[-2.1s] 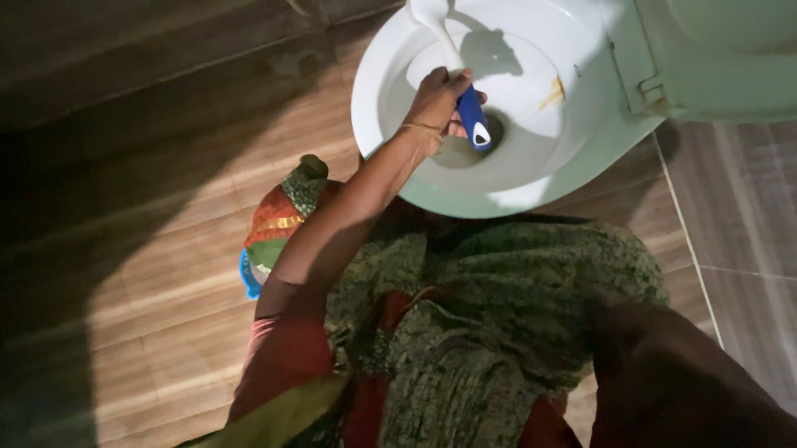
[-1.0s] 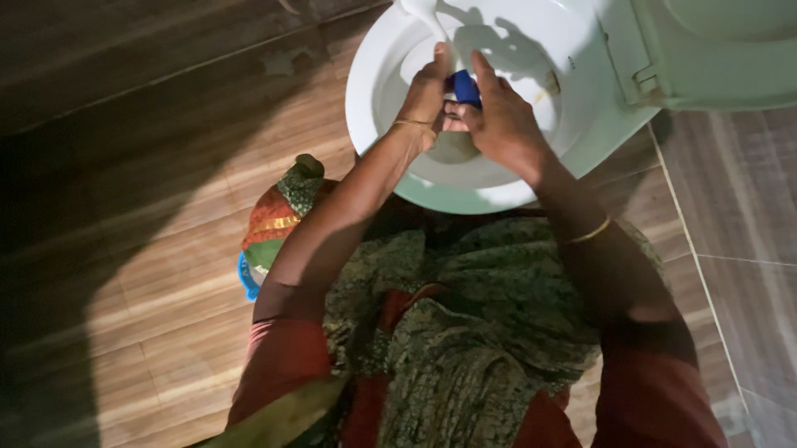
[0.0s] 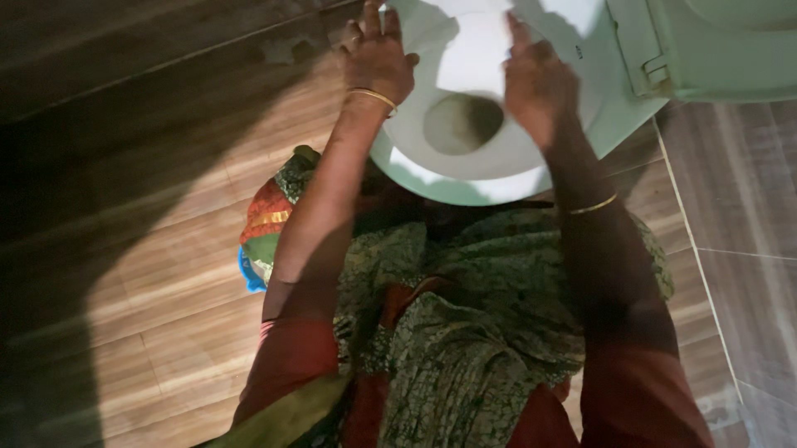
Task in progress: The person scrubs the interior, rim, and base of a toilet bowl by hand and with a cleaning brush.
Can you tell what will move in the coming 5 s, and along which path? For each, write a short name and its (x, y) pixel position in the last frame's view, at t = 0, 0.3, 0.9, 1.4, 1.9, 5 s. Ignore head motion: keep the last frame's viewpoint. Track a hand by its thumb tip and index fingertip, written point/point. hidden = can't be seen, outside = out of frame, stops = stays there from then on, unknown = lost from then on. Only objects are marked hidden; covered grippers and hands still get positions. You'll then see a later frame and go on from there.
white toilet brush with blue handle: (511, 12) (482, 30) (495, 24) (567, 17) (595, 22) (441, 106)
left hand: (413, 59)/(385, 7) (381, 17)/(361, 3) (382, 14)/(369, 8) (399, 29)/(383, 3) (412, 44)/(389, 16) (424, 52)/(402, 32)
right hand: (508, 67)/(518, 15) (481, 79)/(489, 27) (486, 75)/(496, 18) (550, 60)/(573, 9) (586, 74)/(604, 24) (474, 125)/(462, 113)

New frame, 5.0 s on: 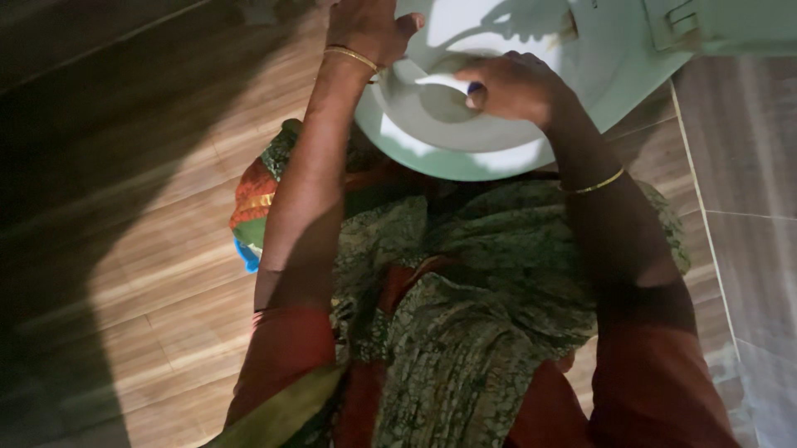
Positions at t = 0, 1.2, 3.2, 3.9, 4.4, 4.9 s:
white toilet brush with blue handle: (441, 81) (487, 120) (520, 90) (535, 13) (470, 12) (480, 28)
right hand: (477, 100)/(463, 88) (509, 133)/(486, 115) (554, 94)/(548, 77) (569, 34)/(568, 10) (493, 54)/(486, 6) (499, 70)/(493, 19)

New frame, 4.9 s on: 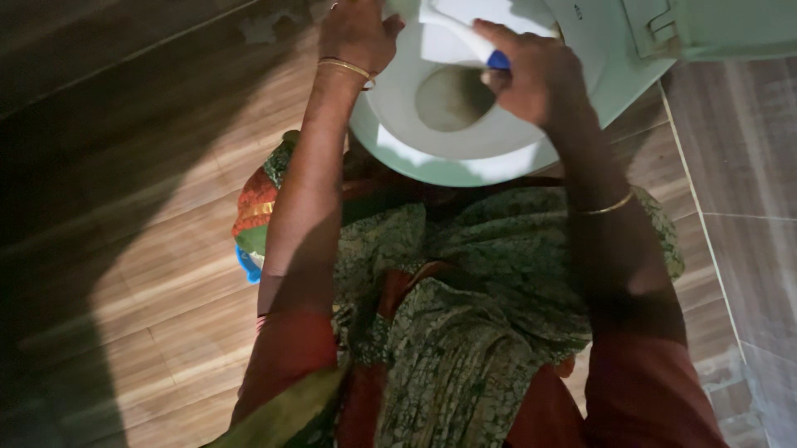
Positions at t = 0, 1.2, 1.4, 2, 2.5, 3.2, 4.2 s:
white toilet brush with blue handle: (471, 39) (448, 52) (433, 78) (445, 55) (549, 19) (478, 69) (446, 118)
left hand: (401, 21)/(382, 10) (408, 42)/(396, 17) (404, 36)/(394, 12) (404, 32)/(395, 6) stops
right hand: (490, 78)/(483, 30) (465, 75)/(474, 52) (456, 99)/(446, 74) (466, 85)/(468, 56) (559, 58)/(579, 23) (498, 87)/(506, 77) (464, 132)/(469, 120)

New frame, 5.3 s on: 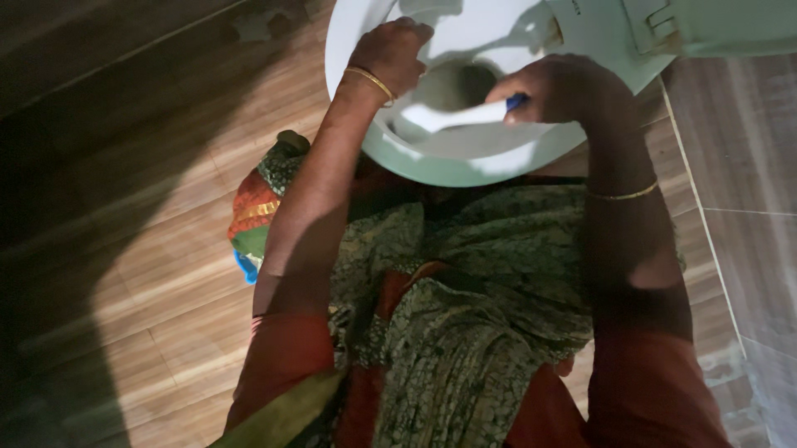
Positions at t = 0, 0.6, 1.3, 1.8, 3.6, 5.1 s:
white toilet brush with blue handle: (473, 115) (542, 0) outside (641, 28) (425, 103) (558, 133)
left hand: (421, 69)/(427, 37) (411, 47)/(410, 12) (411, 46)/(406, 11) (408, 45)/(399, 22) unknown
right hand: (511, 122)/(498, 107) (552, 2)/outside (561, 19)/(580, 0) (652, 63)/(667, 37) (445, 118)/(422, 68) (603, 157)/(574, 121)

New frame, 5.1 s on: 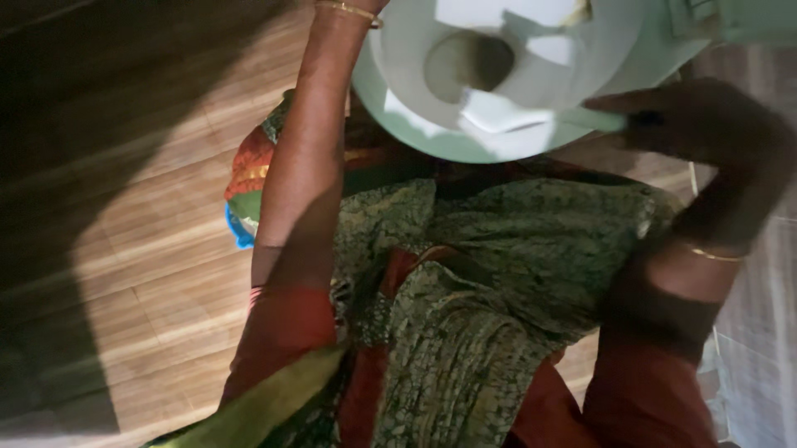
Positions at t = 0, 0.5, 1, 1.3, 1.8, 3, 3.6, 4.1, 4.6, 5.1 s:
white toilet brush with blue handle: (575, 117) (576, 109) (665, 70) (647, 7) (645, 13) outside outside outside outside outside
right hand: (620, 146)/(594, 105) (612, 132)/(615, 103) (693, 108)/(709, 65) (675, 40)/(675, 16) (651, 59)/(658, 30) outside outside (609, 8)/outside (582, 28)/outside (523, 16)/outside

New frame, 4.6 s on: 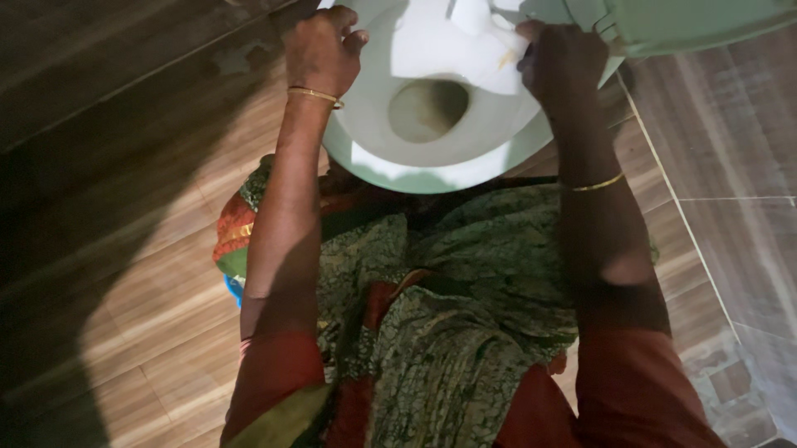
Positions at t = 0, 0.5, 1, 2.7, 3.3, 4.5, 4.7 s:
white toilet brush with blue handle: (508, 30) (454, 32) (463, 38) (501, 74) (436, 125) (415, 98) (418, 98)
left hand: (364, 34)/(355, 25) (366, 31)/(356, 20) (364, 32)/(353, 21) (373, 29)/(364, 36) (405, 98)/(409, 73) (428, 120)/(429, 92) (424, 120)/(426, 107)
right hand: (521, 55)/(519, 31) (466, 53)/(464, 30) (470, 62)/(473, 43) (519, 58)/(519, 63) (469, 129)/(457, 124) (433, 94)/(431, 78) (443, 89)/(438, 74)

